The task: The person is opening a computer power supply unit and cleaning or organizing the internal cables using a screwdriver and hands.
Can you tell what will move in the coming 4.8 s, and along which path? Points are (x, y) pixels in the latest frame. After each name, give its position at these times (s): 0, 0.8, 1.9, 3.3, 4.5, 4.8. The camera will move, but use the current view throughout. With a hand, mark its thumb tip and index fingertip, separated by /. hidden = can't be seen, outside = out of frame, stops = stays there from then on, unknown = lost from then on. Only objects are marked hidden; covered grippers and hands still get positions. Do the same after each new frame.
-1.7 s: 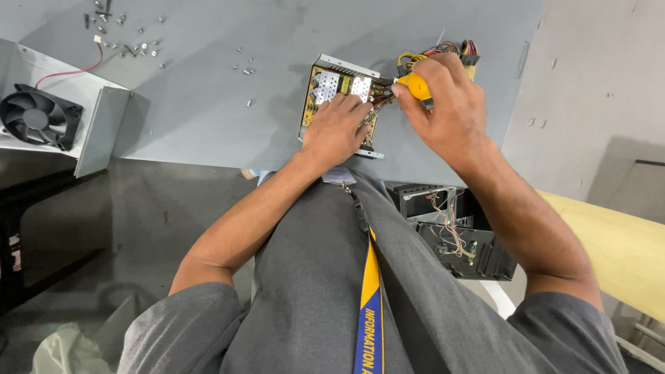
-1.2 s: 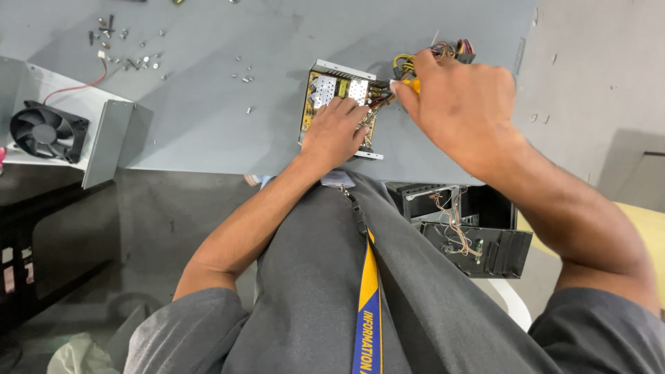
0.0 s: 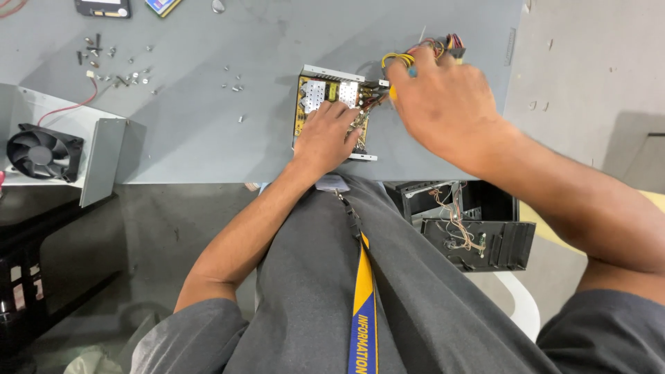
yellow-handled screwdriver: (394, 92) (393, 89) hidden (407, 85) (408, 76) (504, 35)
right hand: (398, 92)/(404, 70) (398, 77)/(414, 72) (415, 85)/(400, 77) (421, 60)/(430, 55) (409, 86)/(397, 56) (522, 43)/(526, 1)

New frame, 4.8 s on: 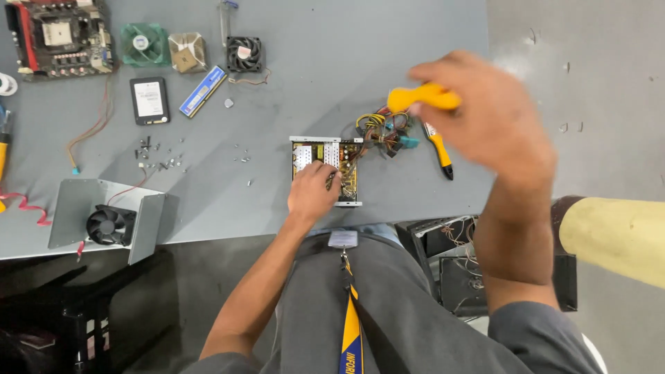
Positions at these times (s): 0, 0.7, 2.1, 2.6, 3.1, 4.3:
yellow-handled screwdriver: (407, 100) (451, 88) stops
multicolored cable bundle: (382, 131) (382, 131) (413, 128) (405, 129) (404, 131) (392, 124)
left hand: (336, 174)/(334, 175) (337, 168)/(337, 164) (392, 124)/(393, 114) (398, 152)/(398, 141) (391, 143)/(400, 139) (367, 138)/(375, 138)
right hand: (417, 104)/(414, 75) (457, 121)/(469, 110) (444, 130)/(429, 140) (434, 130)/(417, 142) (446, 135)/(424, 133) (436, 150)/(428, 150)

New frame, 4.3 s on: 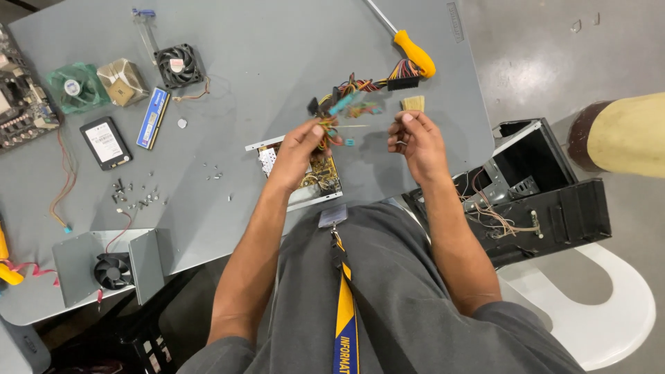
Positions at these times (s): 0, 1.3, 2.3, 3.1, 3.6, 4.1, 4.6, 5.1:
multicolored cable bundle: (348, 101) (368, 115) (375, 126) (374, 127) (378, 126) (377, 129) (386, 122) (387, 122)
left hand: (322, 127)/(334, 121) (351, 121)/(364, 122) (370, 136)/(373, 122) (362, 142)/(364, 133) (378, 150)/(376, 133) (364, 139)/(370, 131) (358, 130)/(363, 121) (374, 150)/(385, 117)
right hand: (405, 116)/(397, 118) (389, 128)/(395, 118) (371, 136)/(394, 105) (387, 128)/(385, 117) (385, 141)/(382, 137) (383, 143)/(389, 139) (379, 158)/(383, 145) (393, 136)/(387, 139)

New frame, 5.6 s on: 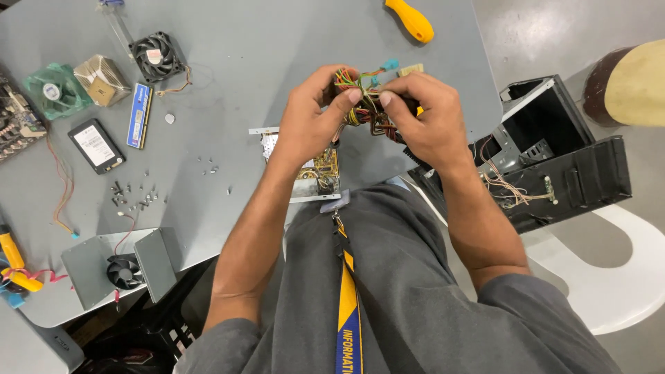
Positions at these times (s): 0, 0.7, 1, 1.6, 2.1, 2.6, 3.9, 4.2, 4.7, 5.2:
yellow-handled screwdriver: (406, 15) (406, 15) outside (447, 73) (451, 123) (454, 120) (466, 117) (464, 122) (433, 128) (441, 126)
multicolored cable bundle: (371, 105) (373, 109) (376, 112) (361, 93) (375, 101) (374, 104) (370, 102) (373, 109) (371, 115) (369, 110)
left hand: (356, 90)/(357, 80) (361, 90)/(365, 92) (356, 88)/(350, 100) (328, 80)/(334, 77) (344, 85)/(349, 84) (354, 91)/(349, 96) (347, 104)/(349, 95) (352, 99)/(357, 103) (353, 105)/(357, 111) (344, 93)/(355, 107)
right hand: (385, 94)/(384, 98) (397, 74)/(400, 88) (396, 9)/outside (449, 87)/(444, 90) (447, 131)/(442, 132) (449, 133)/(454, 124) (427, 125)/(427, 119) (432, 123)/(422, 116) (408, 131)/(404, 138) (410, 127)/(403, 129)

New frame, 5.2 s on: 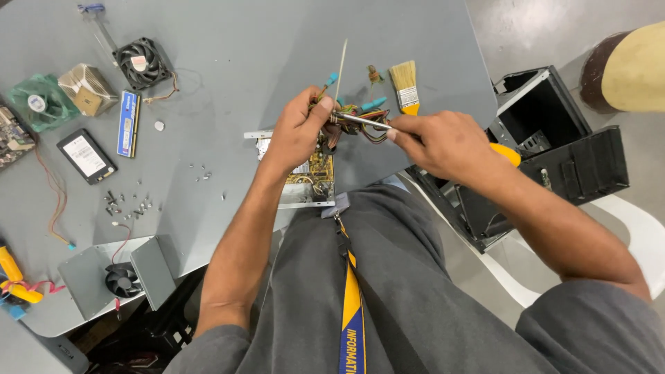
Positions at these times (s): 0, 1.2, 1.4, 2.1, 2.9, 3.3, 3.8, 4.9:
yellow-handled screwdriver: (426, 136) (477, 142) (446, 136) (434, 125) (448, 121) (457, 120) (449, 113) (425, 126)
multicolored cable bundle: (355, 116) (356, 104) (359, 106) (358, 100) (361, 97) (363, 97) (362, 90) (362, 97)
left hand: (329, 100)/(342, 113) (318, 75)/(314, 101) (321, 76)/(329, 96) (328, 95)/(330, 89) (332, 109)/(335, 82) (334, 114)/(342, 83) (336, 96)/(335, 75) (321, 91)/(338, 87)
right hand: (398, 132)/(391, 134) (431, 135)/(435, 135) (412, 129)/(403, 124) (402, 121)/(391, 121) (405, 117)/(400, 117) (404, 120)/(404, 119) (404, 109)/(402, 108) (390, 121)/(383, 124)

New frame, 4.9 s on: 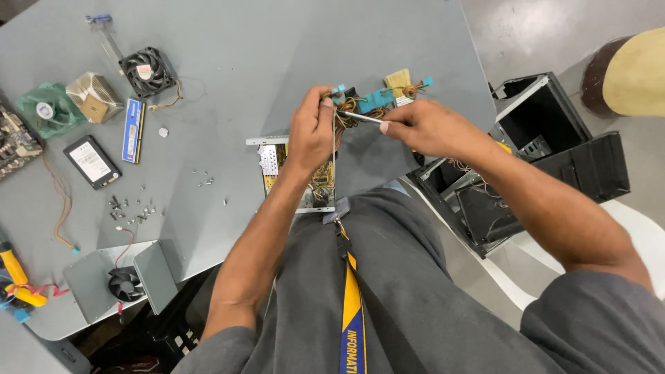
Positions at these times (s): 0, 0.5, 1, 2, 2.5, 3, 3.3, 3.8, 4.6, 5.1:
yellow-handled screwdriver: (424, 133) (431, 139) (404, 147) (393, 148) (389, 154) (392, 157) (380, 168) (377, 156) (378, 142) (374, 94)
multicolored cable bundle: (362, 105) (352, 110) (345, 114) (346, 112) (348, 114) (351, 114) (349, 113) (345, 105) (354, 112) (356, 108)
left hand: (322, 99)/(338, 95) (312, 116)/(326, 101) (300, 117)/(312, 104) (299, 113)/(310, 102) (302, 119)/(313, 109) (303, 112)/(317, 104) (307, 116)/(315, 108) (300, 94)/(312, 87) (318, 101)/(325, 92) (347, 124)/(341, 90)
right hand: (390, 128)/(383, 131) (387, 136)/(391, 138) (363, 141)/(365, 146) (353, 138)/(359, 147) (354, 142)/(365, 153) (358, 143)/(368, 154) (351, 145)/(350, 163) (372, 150)/(372, 153) (376, 136)/(369, 158) (358, 115)/(365, 76)

